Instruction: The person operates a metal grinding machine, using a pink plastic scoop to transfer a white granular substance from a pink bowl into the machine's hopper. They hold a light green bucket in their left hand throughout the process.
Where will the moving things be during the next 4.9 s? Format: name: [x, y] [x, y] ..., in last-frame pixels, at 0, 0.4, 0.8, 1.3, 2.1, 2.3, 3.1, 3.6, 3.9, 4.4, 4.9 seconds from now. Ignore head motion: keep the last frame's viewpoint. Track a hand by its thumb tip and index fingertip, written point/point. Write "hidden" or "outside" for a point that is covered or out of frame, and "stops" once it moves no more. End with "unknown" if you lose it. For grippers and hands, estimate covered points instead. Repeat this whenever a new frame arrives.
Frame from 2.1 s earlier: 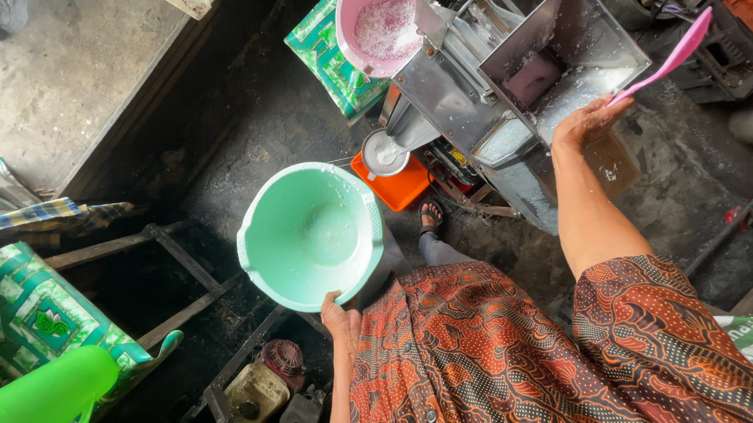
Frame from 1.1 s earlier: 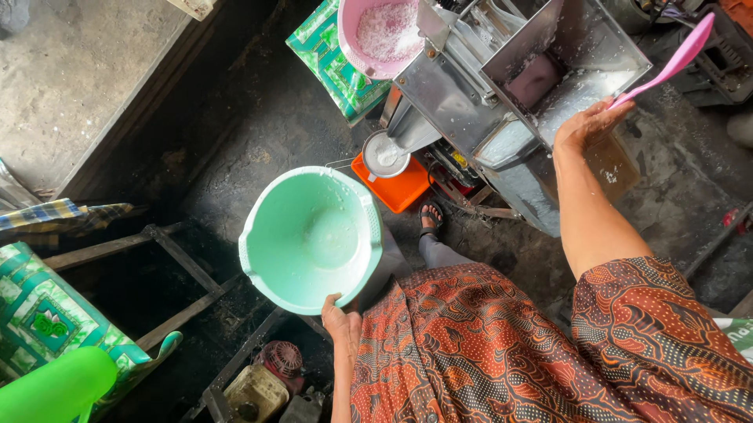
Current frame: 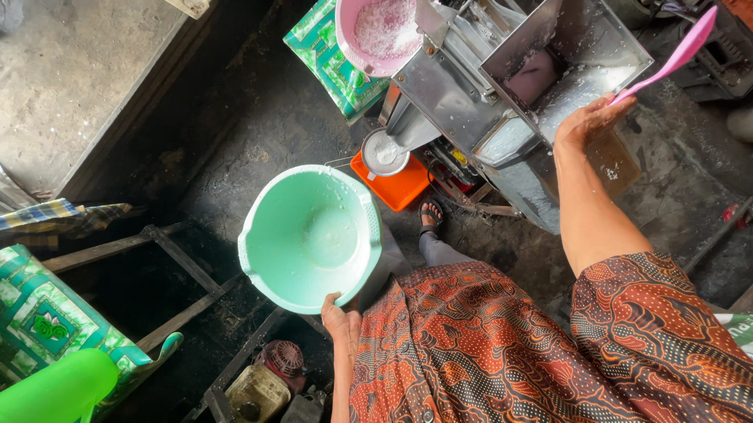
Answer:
light green plastic basin: [311, 239] [312, 237] [311, 237] [309, 243] [310, 244] [308, 246] [289, 272] [268, 281] [244, 289] [256, 291] [258, 296]
pink plastic scoop: [676, 59] [676, 59] [676, 59] [680, 59] [680, 58] [682, 57] [667, 106] [588, 244] [479, 263] [436, 285] [421, 290]
left hand: [339, 292]/[320, 292] [340, 291]/[323, 290] [339, 291]/[319, 291] [338, 297]/[320, 296] [341, 299]/[321, 296] [339, 299]/[319, 296] [329, 315]/[321, 307] [299, 316]/[298, 318] [267, 336]/[261, 342] [266, 335]/[264, 341] [276, 339]/[271, 343]
right hand: [614, 94]/[640, 95] [613, 95]/[641, 96] [614, 94]/[636, 92] [617, 91]/[643, 94] [617, 91]/[644, 93] [618, 90]/[643, 94] [621, 138]/[624, 125] [563, 260]/[560, 261] [465, 283]/[465, 281] [433, 310]/[434, 313] [423, 317]/[427, 320]

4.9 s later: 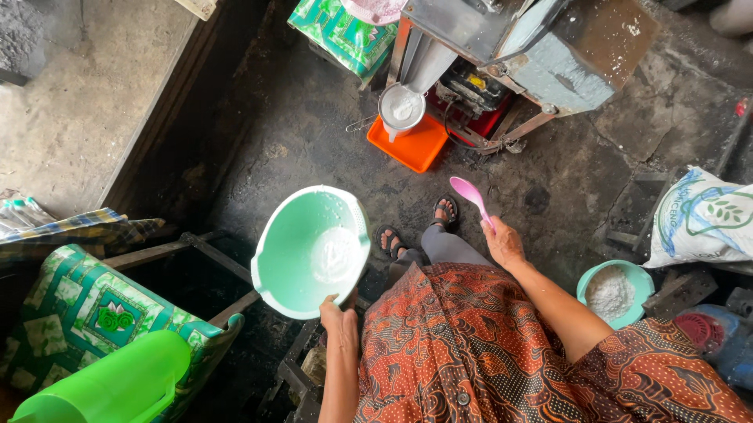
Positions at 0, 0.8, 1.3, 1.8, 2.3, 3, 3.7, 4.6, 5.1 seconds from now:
light green plastic basin: [311, 251] [307, 254] [308, 247] [338, 231] [372, 201] [381, 187] [378, 209] [382, 209] [377, 218]
pink plastic scoop: [473, 197] [478, 197] [609, 104] [604, 16] [607, 18] [608, 15] stops
left hand: [338, 287]/[332, 299] [334, 289]/[329, 300] [339, 288]/[331, 289] [380, 264]/[362, 265] [415, 233]/[405, 237] [427, 219]/[412, 227] [428, 236]/[408, 248] [432, 236]/[415, 250] [426, 245]/[410, 256]
right hand: [483, 222]/[486, 228] [485, 222]/[487, 227] [585, 129]/[570, 146] [594, 40]/[611, 27] [595, 42]/[618, 28] [596, 38]/[613, 28] [596, 40]/[616, 27] [598, 35]/[623, 24] [597, 35]/[622, 24]

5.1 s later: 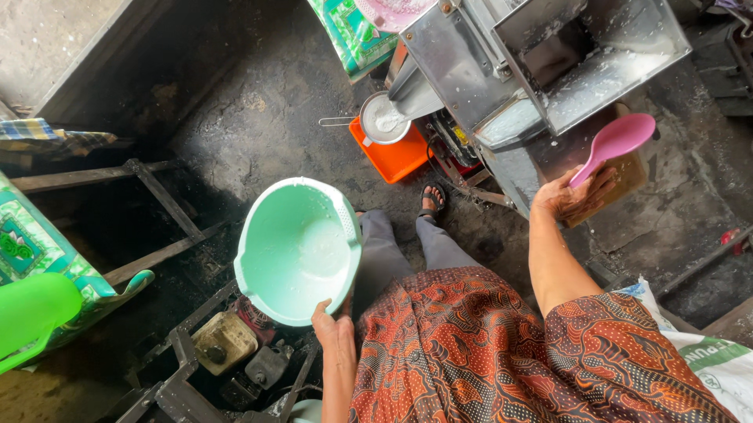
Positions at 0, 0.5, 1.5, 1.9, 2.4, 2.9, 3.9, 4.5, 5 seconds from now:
light green plastic basin: [298, 251] [253, 256] [176, 250] [193, 251] [180, 223] [223, 230] [334, 335] [373, 217] [375, 52]
pink plastic scoop: [608, 146] [630, 188] [342, 221] [340, 214] [357, 211] [533, 215] [589, 139] [579, 136] [578, 140]
left hand: [330, 299]/[317, 297] [285, 298]/[279, 289] [192, 293]/[191, 304] [202, 300]/[198, 311] [188, 273]/[181, 283] [236, 279]/[229, 289] [371, 375]/[349, 383] [399, 291]/[382, 290] [399, 149]/[375, 158]
right hand: [584, 167]/[614, 167] [603, 206]/[622, 203] [350, 246]/[356, 242] [341, 230]/[355, 237] [358, 239]/[373, 231] [511, 236]/[515, 225] [584, 165]/[607, 148] [580, 164]/[605, 147] [586, 162]/[613, 139]

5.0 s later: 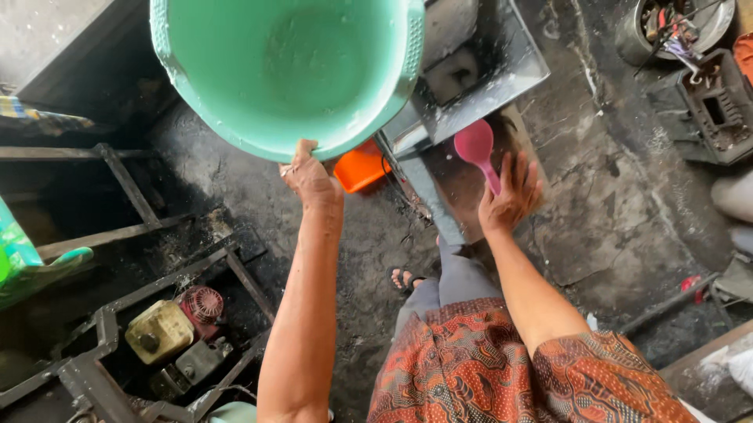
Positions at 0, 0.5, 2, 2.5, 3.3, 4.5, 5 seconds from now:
light green plastic basin: [288, 53] [292, 76] [287, 160] [296, 180] [306, 194] [300, 217] [312, 214]
pink plastic scoop: [479, 154] [558, 125] [463, 73] [520, 5] [498, 51] [446, 22] [449, 22]
left hand: [310, 148]/[293, 155] [327, 160]/[318, 175] [318, 232]/[311, 243] [325, 268]/[330, 243] [329, 257]/[325, 268] [332, 275]/[326, 287] [337, 276]/[332, 291]
right hand: [487, 176]/[508, 155] [565, 155]/[578, 146] [496, 89]/[489, 82] [554, 38]/[548, 25] [529, 69]/[542, 89] [464, 59]/[468, 57] [467, 59]/[471, 57]

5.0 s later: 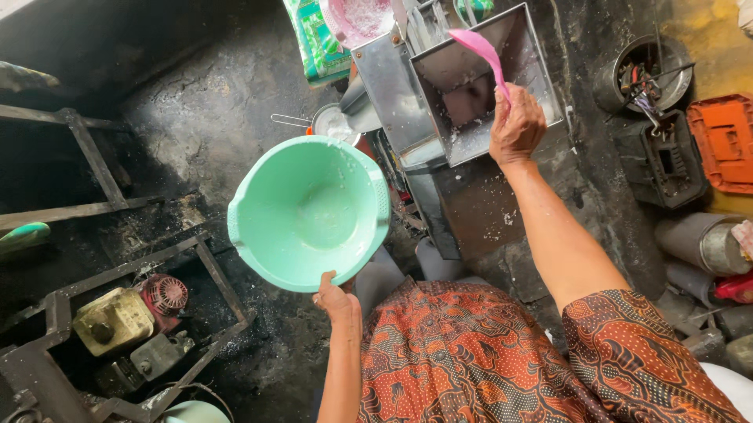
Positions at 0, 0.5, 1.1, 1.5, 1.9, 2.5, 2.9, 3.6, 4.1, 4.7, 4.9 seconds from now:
light green plastic basin: [308, 213] [279, 237] [273, 248] [278, 244] [284, 239] [302, 199] [303, 187] [288, 207] [286, 238] [287, 240] [289, 233]
left hand: [328, 278]/[320, 291] [313, 287]/[306, 293] [308, 294]/[302, 303] [311, 290]/[305, 296] [317, 289]/[314, 291] [311, 249]/[312, 241] [309, 236]/[307, 230] [314, 260]/[311, 257] [317, 290]/[311, 309] stops

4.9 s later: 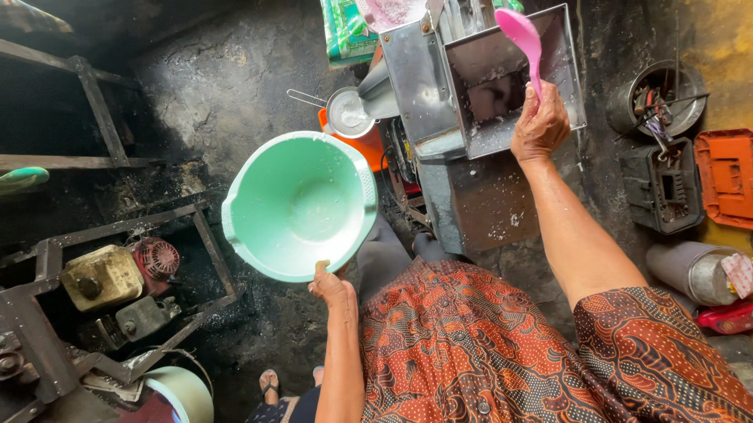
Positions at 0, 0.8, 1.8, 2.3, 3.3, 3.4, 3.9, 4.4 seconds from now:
light green plastic basin: [300, 206] [307, 205] [316, 201] [315, 201] [309, 205] [308, 206] [302, 212] [276, 249]
pink plastic scoop: [528, 45] [531, 42] [535, 42] [536, 42] [505, 107] [519, 95] [545, 81] [533, 93]
left hand: [324, 260]/[316, 280] [332, 260]/[325, 274] [337, 258]/[331, 270] [337, 259]/[329, 278] [330, 261]/[323, 274] [329, 261]/[322, 274] [328, 269]/[323, 283] [307, 290]/[300, 308]
right hand: [533, 86]/[534, 85] [534, 86]/[534, 82] [536, 87]/[534, 84] [537, 84]/[536, 83] [552, 111]/[534, 108] [531, 97]/[558, 116] [585, 88]/[592, 104] [566, 117]/[561, 98]

